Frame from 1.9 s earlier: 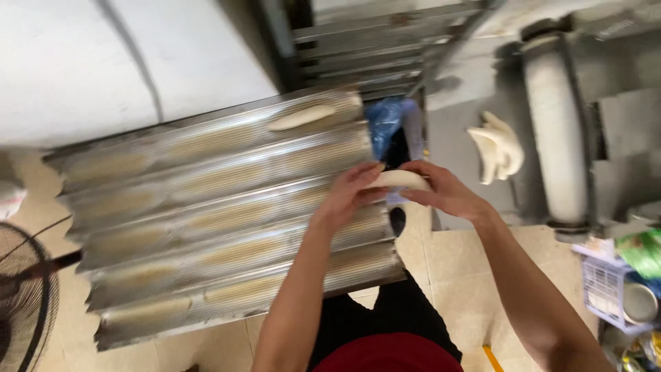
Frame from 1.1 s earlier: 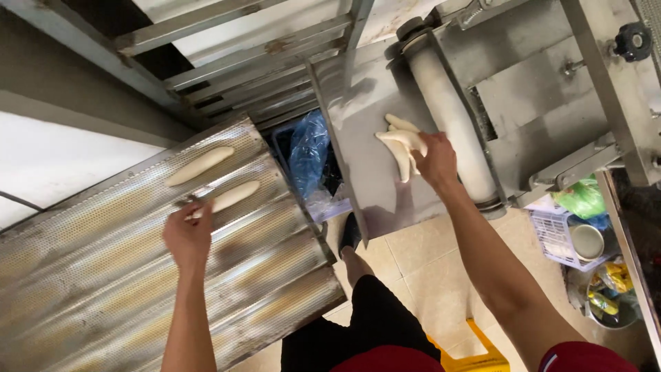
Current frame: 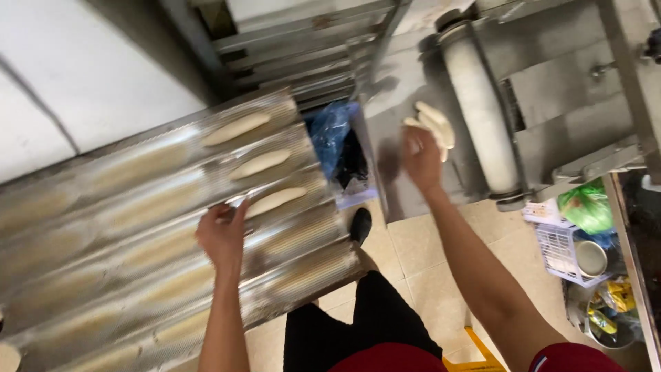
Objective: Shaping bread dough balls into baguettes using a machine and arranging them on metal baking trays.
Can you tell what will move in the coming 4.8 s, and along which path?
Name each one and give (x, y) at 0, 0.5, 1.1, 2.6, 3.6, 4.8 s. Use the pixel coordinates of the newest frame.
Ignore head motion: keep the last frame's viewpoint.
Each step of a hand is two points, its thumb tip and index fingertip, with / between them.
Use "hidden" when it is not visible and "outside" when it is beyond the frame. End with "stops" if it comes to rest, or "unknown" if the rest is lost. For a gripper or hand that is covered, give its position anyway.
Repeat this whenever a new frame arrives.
shaped dough log: hidden (457, 108) (302, 250) (281, 249) stops
shaped dough log: hidden hidden (414, 157) (327, 278) (308, 278) (308, 278)
shaped dough log: hidden hidden (423, 157) (423, 157) (414, 142) (128, 181)
left hand: (244, 202)/(229, 209) (380, 182)/(373, 182) (286, 244)/(289, 235) (312, 271)/(312, 265) (367, 170)/(359, 157) (306, 219)/(302, 203)
right hand: (405, 135)/(407, 127) (449, 118)/(464, 104) (316, 249)/(305, 230) (341, 276)/(331, 258) (421, 132)/(408, 127) (425, 156)/(424, 138)

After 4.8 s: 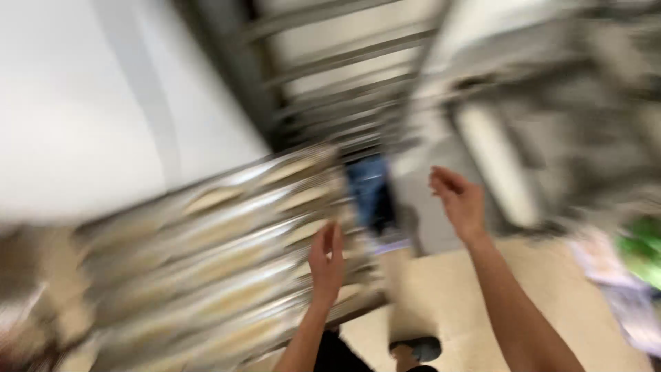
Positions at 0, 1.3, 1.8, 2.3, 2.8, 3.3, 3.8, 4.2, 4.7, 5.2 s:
left hand: (338, 234)/(335, 222) outside outside outside outside outside outside outside outside outside
right hand: (435, 180)/(434, 167) outside outside outside outside outside outside outside outside outside

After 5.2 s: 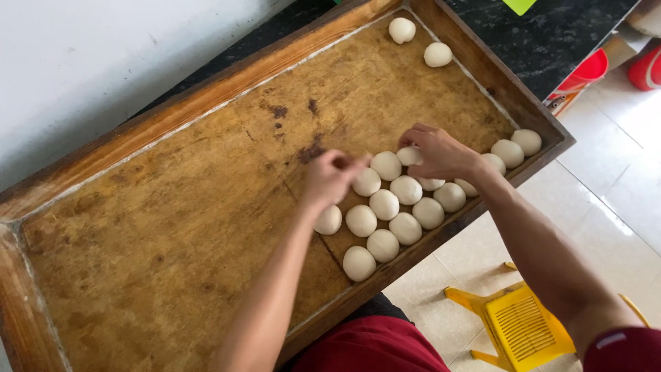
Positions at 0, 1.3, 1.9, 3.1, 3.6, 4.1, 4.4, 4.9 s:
round dough ball: (366, 181) outside outside hidden hidden hidden hidden hidden
round dough ball: (410, 156) outside hidden hidden hidden hidden hidden hidden
left hand: (366, 154)/(350, 162) outside outside outside outside outside outside outside
right hand: (409, 171)/(402, 147) outside outside outside outside outside outside outside

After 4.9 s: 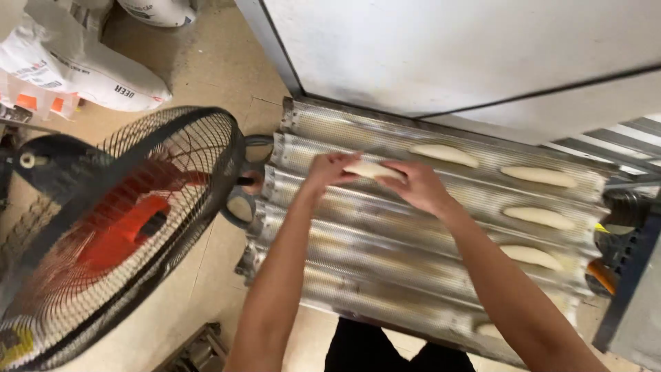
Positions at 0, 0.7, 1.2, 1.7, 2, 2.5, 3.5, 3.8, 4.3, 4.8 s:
shaped dough log: (372, 169) (341, 130) (334, 130) stops
shaped dough log: hidden hidden outside (543, 262) (439, 190) stops
shaped dough log: hidden hidden hidden hidden hidden outside (487, 261) (443, 234) stops
left hand: (358, 155)/(355, 160) (331, 130)/(328, 127) (612, 295)/(601, 284) (523, 244)/(518, 245) (416, 178)/(411, 179) (471, 226)/(461, 218) (463, 250)/(453, 244) (415, 222)/(402, 216) (545, 282)/(529, 270) outside/(657, 301)
right hand: (379, 182)/(378, 168) (517, 227)/(516, 215) outside (557, 278)/(547, 256) (461, 204)/(461, 188) outside (506, 275)/(502, 252) (471, 253)/(468, 235) outside outside

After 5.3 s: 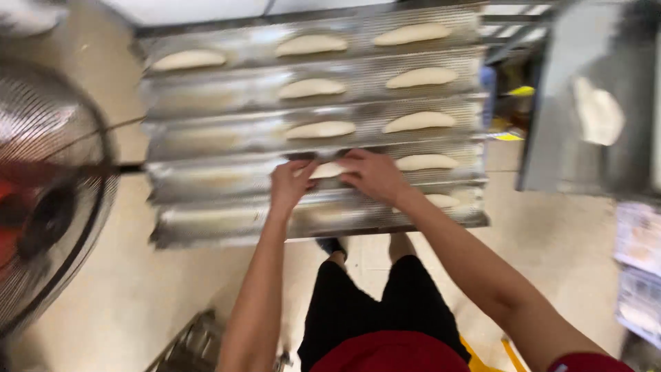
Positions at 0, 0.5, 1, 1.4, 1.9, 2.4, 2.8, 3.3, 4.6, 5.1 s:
shaped dough log: hidden (609, 114) (629, 107) (359, 215) (333, 209) (334, 208) (334, 208) (334, 208) hidden hidden
shaped dough log: (589, 110) (589, 110) (589, 110) (589, 110) (589, 110) (577, 111) (302, 119) (206, 98) hidden hidden
left hand: (317, 164)/(313, 165) (313, 170)/(294, 170) (489, 153)/(474, 148) (349, 206)/(349, 207) (311, 203)/(298, 202) (443, 135)/(435, 128) (284, 111)/(288, 110) (168, 89)/(165, 92) outside outside
right hand: (341, 179)/(335, 162) (617, 121)/(626, 120) (628, 116)/(637, 98) (378, 225)/(375, 206) (515, 144)/(517, 135) (588, 105)/(575, 102) (303, 122)/(303, 103) (240, 99)/(231, 81) outside outside

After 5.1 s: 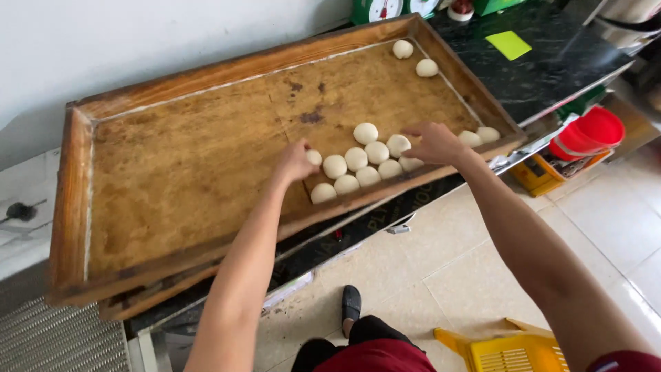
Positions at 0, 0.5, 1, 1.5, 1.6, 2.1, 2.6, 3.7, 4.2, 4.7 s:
round dough ball: (312, 158) (320, 149) (174, 173) outside outside outside outside hidden hidden hidden
round dough ball: (334, 165) (336, 166) (226, 166) outside outside outside hidden hidden hidden hidden
round dough ball: (399, 145) (407, 137) (304, 122) outside outside hidden hidden hidden hidden hidden
left hand: (321, 170)/(312, 151) (344, 160)/(331, 157) (224, 170)/(211, 157) outside outside outside outside (378, 139)/(369, 130) unknown
right hand: (404, 155)/(404, 133) (401, 140)/(403, 117) (292, 104)/(288, 107) outside outside outside outside (387, 129)/(391, 123) unknown

